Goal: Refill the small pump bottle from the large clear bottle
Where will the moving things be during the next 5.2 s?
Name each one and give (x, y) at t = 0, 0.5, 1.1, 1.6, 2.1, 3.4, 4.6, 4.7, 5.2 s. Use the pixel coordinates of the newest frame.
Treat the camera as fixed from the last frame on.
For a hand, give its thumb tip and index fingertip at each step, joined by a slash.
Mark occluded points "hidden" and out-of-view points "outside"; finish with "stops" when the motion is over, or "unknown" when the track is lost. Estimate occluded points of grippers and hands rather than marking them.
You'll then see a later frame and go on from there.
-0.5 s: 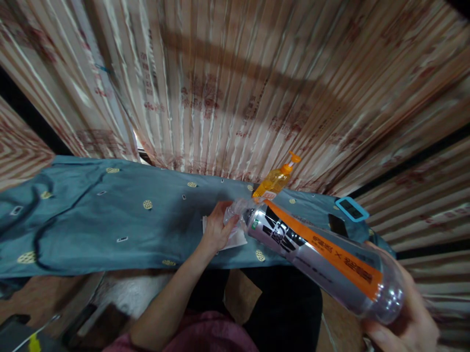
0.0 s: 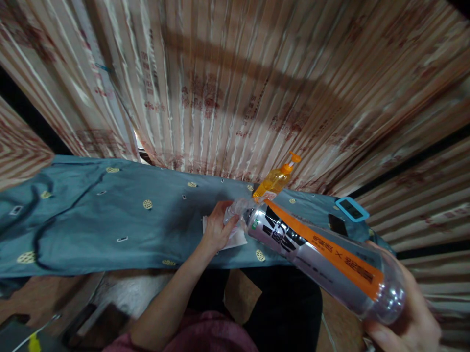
large clear bottle with orange label: (322, 258) (303, 251) (277, 250) (175, 252) (168, 202) stops
black bottle cap: hidden hidden hidden (257, 227) (257, 227) (239, 203) stops
left hand: (237, 213)/(236, 208) (238, 214)/(234, 202) (224, 233)/(210, 199) (195, 276)/(192, 280) (181, 216)/(168, 209) (235, 225)/(229, 202) stops
right hand: (358, 304)/(370, 250) (345, 289)/(343, 255) (310, 281)/(288, 269) (227, 262)/(195, 273) (219, 279)/(209, 270) (239, 210)/(228, 202) (237, 212)/(231, 207) (237, 211)/(234, 207) (231, 213)/(237, 209)

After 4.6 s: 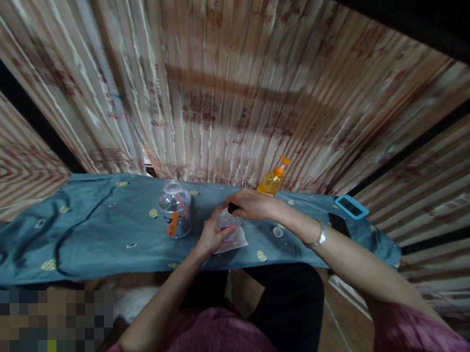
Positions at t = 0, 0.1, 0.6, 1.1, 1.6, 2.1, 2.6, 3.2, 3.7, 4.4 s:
right hand: (235, 213)/(229, 209) (235, 212)/(232, 209) (229, 214)/(235, 211) (235, 211)/(228, 209) (226, 213)/(233, 209) (227, 211)/(232, 206) (233, 213)/(230, 207) (233, 213)/(228, 208) (229, 213)/(234, 209) (228, 236)/(230, 228)

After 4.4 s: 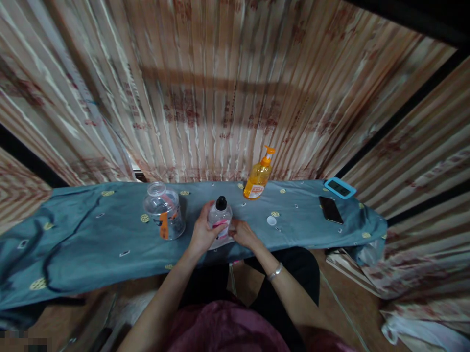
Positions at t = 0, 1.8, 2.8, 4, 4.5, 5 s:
small clear bottle with pink label: (220, 219) (229, 218) (227, 221) (253, 195) (259, 192) (259, 192)
black bottle cap: (221, 203) (233, 203) (229, 206) (256, 178) (265, 178) (265, 178)
white paper tissue: (222, 240) (237, 217) (239, 228) (234, 238) (235, 238) (233, 241)
left hand: (225, 224)/(216, 204) (234, 225)/(221, 204) (227, 231)/(221, 211) (257, 202)/(248, 192) (260, 200)/(255, 188) (259, 203)/(251, 187)
right hand: (222, 232)/(224, 224) (229, 239)/(232, 219) (233, 235)/(237, 223) (235, 232)/(232, 231) stops

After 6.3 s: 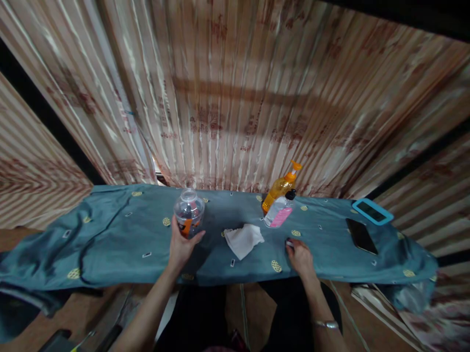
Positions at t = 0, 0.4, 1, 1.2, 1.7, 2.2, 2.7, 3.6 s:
large clear bottle with orange label: (189, 215) (198, 223) (208, 234) (210, 231) (211, 231) (210, 233) (213, 235) (215, 234)
white bottle cap: (289, 242) (235, 225) (235, 219) (232, 210) (221, 214) (219, 218) (227, 224) (227, 222)
left hand: (203, 229)/(178, 212) (205, 240)/(191, 222) (208, 248)/(200, 228) (209, 247)/(201, 227) (210, 248)/(202, 227) (210, 248)/(201, 227) (213, 250)/(206, 229) (212, 249)/(205, 228)
right hand: (286, 243)/(284, 242) (232, 230)/(226, 225) (228, 222)/(222, 214) (226, 212)/(222, 213) (220, 206)/(215, 210) (215, 223)/(211, 206) (216, 236)/(228, 222) (219, 228)/(228, 223)

